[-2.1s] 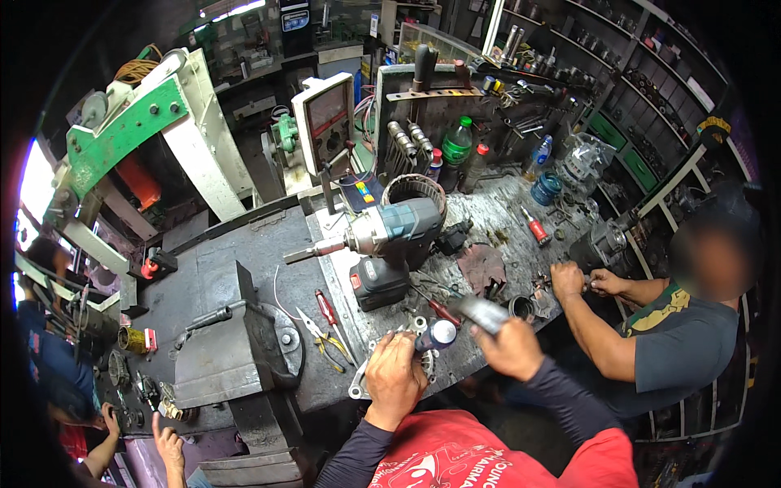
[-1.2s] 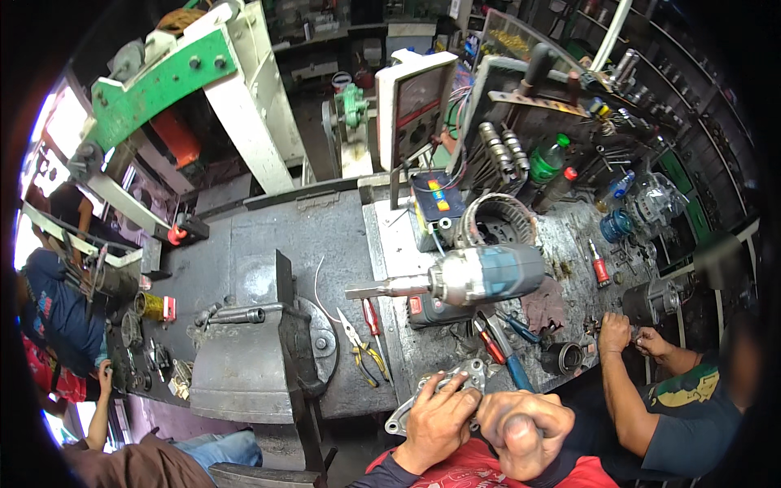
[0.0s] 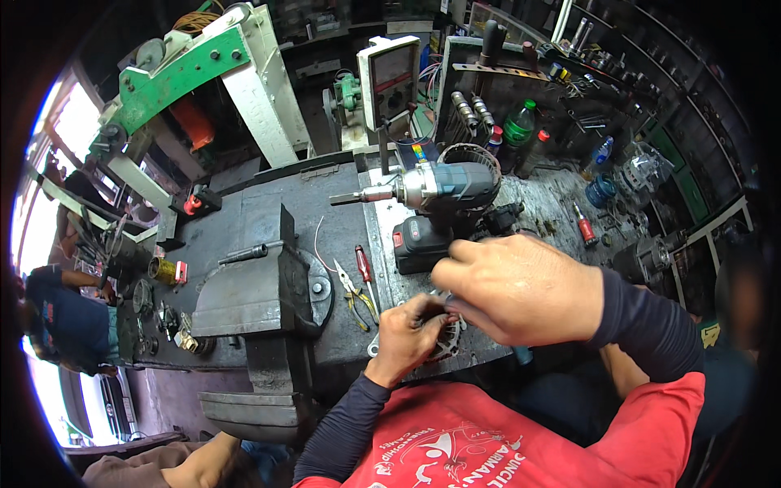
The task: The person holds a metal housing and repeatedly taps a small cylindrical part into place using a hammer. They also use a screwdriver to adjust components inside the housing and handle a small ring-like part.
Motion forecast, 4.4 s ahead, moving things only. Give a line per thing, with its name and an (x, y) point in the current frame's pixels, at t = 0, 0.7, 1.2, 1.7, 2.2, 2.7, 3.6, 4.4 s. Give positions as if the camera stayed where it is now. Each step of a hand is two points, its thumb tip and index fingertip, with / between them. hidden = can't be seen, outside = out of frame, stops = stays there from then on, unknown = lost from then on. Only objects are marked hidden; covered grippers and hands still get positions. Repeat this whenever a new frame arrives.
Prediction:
silver alternator housing: (437, 334) (445, 339) (438, 331) (427, 329) (422, 333) (419, 320) (439, 332) (439, 332)
blue-handled claw hammer: (521, 353) (521, 353) hidden hidden hidden hidden hidden (474, 277)
blue screwdriver with metal cap: (447, 305) (441, 307) (487, 280) (484, 288) (444, 297) (447, 302) (428, 304) (399, 279)
left hand: (441, 320)/(438, 304) (442, 315)/(440, 296) (446, 321)/(442, 301) (437, 330)/(416, 293) (439, 336)/(422, 307) (461, 341)/(422, 295) (419, 332)/(417, 307) (419, 304)/(419, 299)
right hand: (486, 322)/(470, 297) (459, 308)/(465, 276) (475, 278)/(462, 276) (494, 241)/(468, 288) (444, 263)/(437, 299) (443, 284)/(443, 308) (419, 307)/(383, 294) (467, 281)/(488, 274)

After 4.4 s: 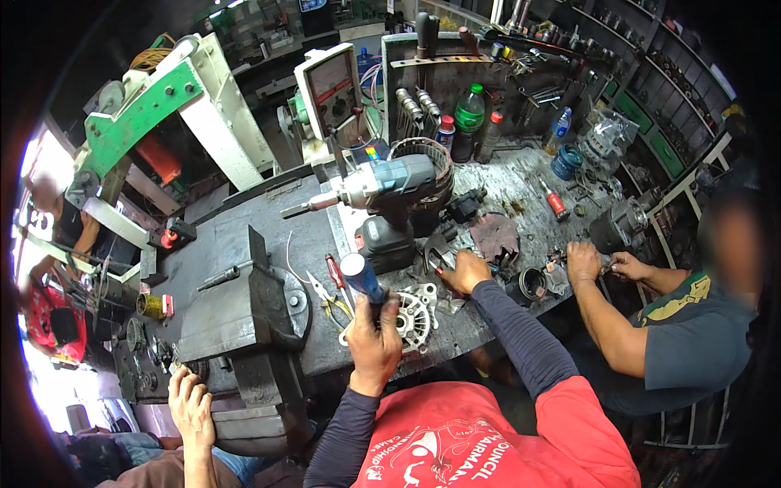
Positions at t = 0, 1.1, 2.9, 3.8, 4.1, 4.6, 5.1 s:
silver alternator housing: (411, 321) (411, 321) (362, 313) (414, 329) (410, 333) (414, 331) (402, 325)
blue-handled claw hammer: (449, 268) (455, 243) hidden (487, 334) (487, 334) (487, 334) hidden
blue screwdriver with metal cap: (364, 281) (405, 288) (389, 280) (399, 302) (398, 289) (384, 293) (420, 267)
left hand: (387, 302)/(386, 297) (398, 308)/(392, 294) (420, 319)/(408, 299) (409, 320)/(407, 290) (405, 308)/(402, 287) (412, 308)/(391, 278) (416, 363)/(405, 294)
right hand: (441, 273)/(461, 263) (435, 291)/(409, 241) (387, 323)/(379, 329) (412, 297)/(405, 264) (404, 293)/(415, 261) (398, 278)/(401, 260) (414, 217)/(409, 254)

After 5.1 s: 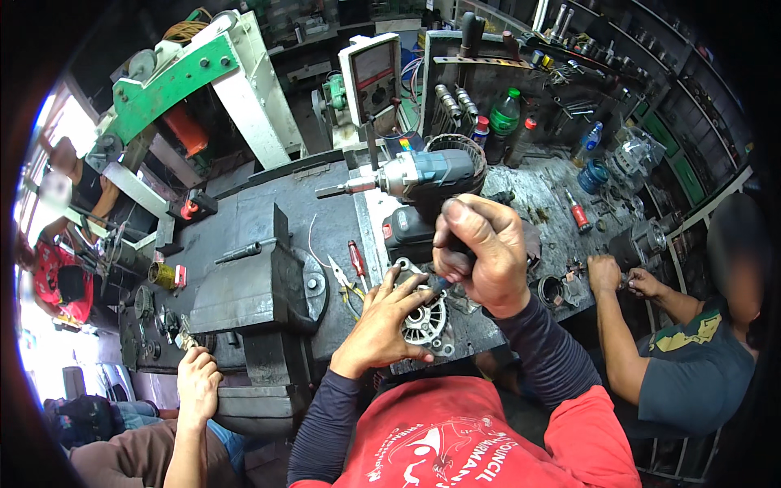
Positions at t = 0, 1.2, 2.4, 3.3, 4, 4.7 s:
silver alternator housing: (422, 317) (421, 319) (436, 314) (436, 314) (432, 310) (401, 294)
blue-handled claw hammer: hidden hidden (567, 232) (537, 216) hidden hidden
blue screwdriver with metal cap: (455, 259) (443, 251) (437, 281) (425, 276) (434, 301) (427, 272)
left hand: (430, 358)/(427, 288) (431, 347)/(424, 288) (424, 303)/(420, 287) (422, 303)/(412, 286) (423, 312)/(421, 287) (434, 315)/(433, 299)
right hand: (454, 209)/(445, 245) (430, 225)/(424, 230) (544, 263)/(546, 227) (511, 257)/(516, 224) (455, 252)/(446, 234) (415, 318)/(416, 310)

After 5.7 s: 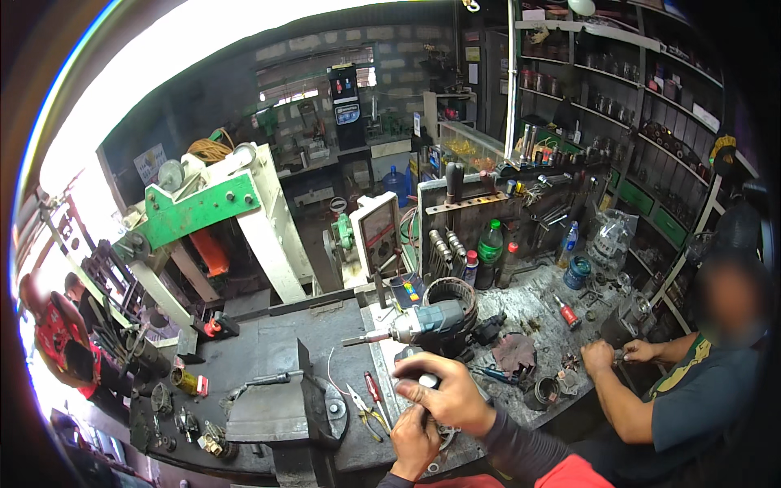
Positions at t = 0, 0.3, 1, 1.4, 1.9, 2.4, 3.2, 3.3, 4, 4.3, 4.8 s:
silver alternator housing: (442, 439) (442, 439) (436, 428) (433, 426) (429, 431) (426, 429) (439, 430) (439, 429) (436, 426) (436, 426) (449, 439)
blue screwdriver with metal cap: (426, 388) (434, 398) (429, 404) (430, 404) (432, 404) (462, 396) (474, 398) (477, 394) (453, 394) (445, 398) (437, 393)
left hand: (433, 417)/(431, 411) (436, 412)/(431, 408) (436, 421)/(425, 400) (448, 431)/(416, 399) (434, 458)/(423, 401) (423, 461)/(410, 405) (449, 425)/(443, 411) (450, 426)/(438, 407) (454, 443)/(424, 399) (452, 443)/(423, 399) (442, 422)/(428, 407)
right hand: (403, 395)/(400, 388) (412, 405)/(405, 409) (427, 402)/(430, 382) (437, 399)/(427, 379) (433, 412)/(427, 400) (449, 395)/(443, 391) (476, 368)/(473, 394) (482, 362)/(478, 390) (450, 362)/(448, 390) (434, 377)/(433, 397) (424, 397)/(401, 376)

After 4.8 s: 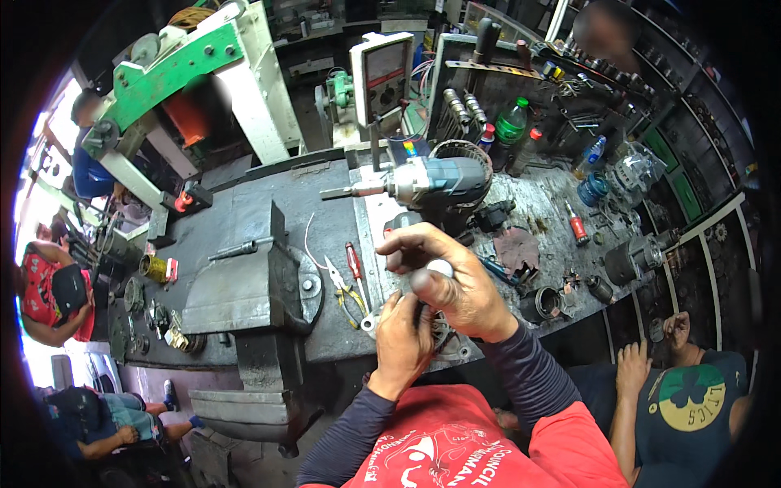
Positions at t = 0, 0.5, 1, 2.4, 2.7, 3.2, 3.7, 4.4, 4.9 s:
silver alternator housing: (439, 339) (439, 329) (439, 329) (439, 329) (439, 330) (373, 327) (372, 322) (436, 344) (440, 340)
blue-handled claw hammer: hidden (461, 262) (528, 294) (503, 262) (463, 266) (504, 325) stops
blue screwdriver with metal cap: (436, 278) (428, 291) (431, 282) (429, 285) (425, 296) (440, 293) (433, 278) (435, 311) (431, 308)
right hand: (429, 281)/(395, 248) (458, 279)/(472, 270) (510, 258)/(508, 268) (486, 270)/(495, 254) (465, 272)/(474, 259) (395, 291)/(402, 288) (383, 299)/(373, 285) (437, 311)/(417, 280) (446, 307)/(421, 279)

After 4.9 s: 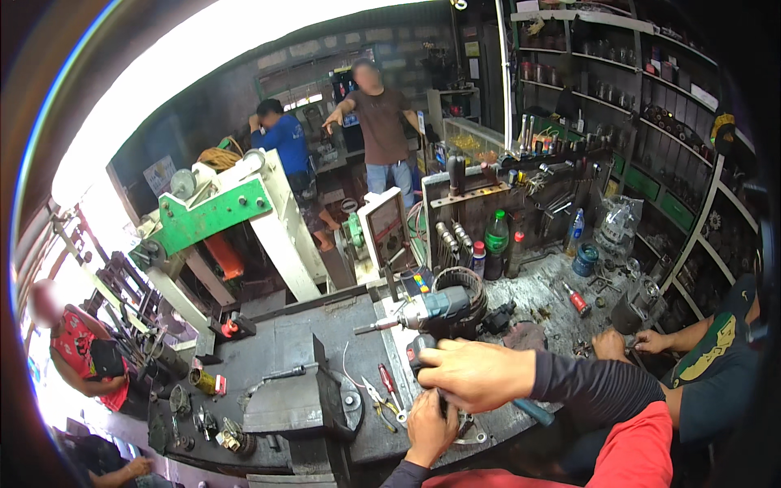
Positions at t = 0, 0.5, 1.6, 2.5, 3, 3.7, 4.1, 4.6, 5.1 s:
silver alternator housing: (461, 426) (448, 418) (453, 417) (457, 417) (445, 411) (447, 416) (460, 410) hidden hidden
blue screwdriver with metal cap: (441, 398) (443, 378) (504, 357) (504, 340) (531, 339) (492, 370) (551, 368) (503, 424) hidden
left hand: (452, 403)/(443, 392) (456, 408)/(431, 388) (447, 406)/(445, 400) (448, 402)/(444, 395) (465, 402)/(464, 409) (457, 436)/(437, 395) (460, 419)/(449, 389) (437, 366)/(449, 363) (458, 386)/(465, 407)
right hand: (452, 396)/(430, 379) (443, 390)/(431, 368) (505, 345)/(511, 341) (502, 322)/(508, 320) (529, 320)/(541, 308) (472, 374)/(489, 348) (544, 361)/(555, 355) (491, 434)/(507, 428) (464, 396)/(455, 386)

